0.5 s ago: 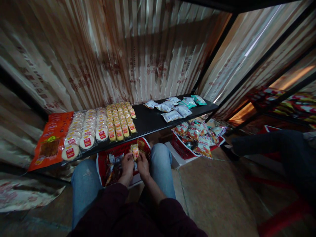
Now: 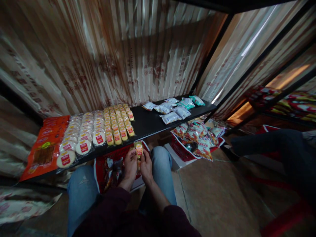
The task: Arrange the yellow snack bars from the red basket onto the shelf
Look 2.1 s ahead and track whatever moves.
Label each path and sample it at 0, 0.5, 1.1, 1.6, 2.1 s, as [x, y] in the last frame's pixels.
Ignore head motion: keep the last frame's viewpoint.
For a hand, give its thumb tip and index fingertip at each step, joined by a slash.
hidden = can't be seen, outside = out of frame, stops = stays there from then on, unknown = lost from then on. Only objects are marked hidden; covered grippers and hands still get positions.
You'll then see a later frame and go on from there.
yellow snack bar: [139, 150] [143, 143] [143, 131] [142, 127] [141, 125]
left hand: [137, 156]/[137, 151] [141, 149]/[141, 144] [142, 138]/[142, 133] [143, 134]/[143, 129] [142, 129]/[143, 126]
right hand: [142, 154]/[141, 149] [146, 148]/[144, 143] [145, 136]/[144, 131] [144, 132]/[144, 127] [142, 130]/[142, 125]

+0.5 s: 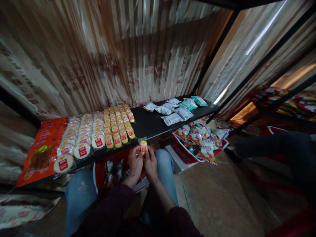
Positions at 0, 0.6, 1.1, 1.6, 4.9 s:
yellow snack bar: [144, 147] [143, 133] [143, 129] [141, 127] [133, 121]
left hand: [141, 152]/[142, 148] [142, 141]/[142, 135] [143, 137]/[143, 132] [142, 132]/[143, 129] [144, 132]/[144, 127]
right hand: [146, 151]/[145, 146] [146, 139]/[145, 133] [145, 135]/[144, 129] [142, 132]/[143, 127] [140, 128]/[138, 125]

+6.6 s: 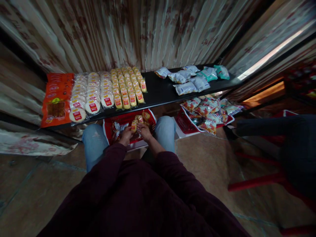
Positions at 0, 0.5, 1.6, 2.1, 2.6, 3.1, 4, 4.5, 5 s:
yellow snack bar: [134, 126] [133, 127] [131, 128] [130, 129] [131, 127] [129, 129] [133, 127] [141, 121] [152, 117]
left hand: [135, 132]/[133, 127] [134, 133]/[133, 127] [134, 133]/[132, 128] [131, 132]/[129, 128] [131, 130]/[128, 127] [130, 130]/[130, 129] [131, 130]/[131, 126] [139, 126]/[140, 125] [146, 122]/[150, 120]
right hand: [137, 126]/[138, 124] [135, 128]/[137, 125] [135, 131]/[134, 127] [134, 131]/[133, 127] [135, 131]/[134, 127] [134, 130]/[132, 128] [134, 130]/[132, 126] [141, 126]/[141, 124] [152, 120]/[152, 116]

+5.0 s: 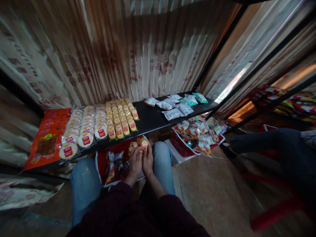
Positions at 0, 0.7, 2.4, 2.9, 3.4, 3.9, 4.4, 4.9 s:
yellow snack bar: [144, 145] [146, 127] [137, 119] stops
left hand: [139, 151]/[143, 149] [144, 134]/[146, 131] [150, 119]/[148, 116] [143, 121]/[140, 117] [143, 122]/[139, 116] [143, 121]/[139, 117] [146, 134]/[147, 129] [132, 157]/[133, 159]
right hand: [145, 148]/[145, 144] [149, 131]/[148, 128] [140, 122]/[138, 120] [140, 114]/[138, 113] [138, 113]/[136, 112] [138, 109]/[136, 110] [148, 122]/[146, 120] [134, 153]/[132, 151]

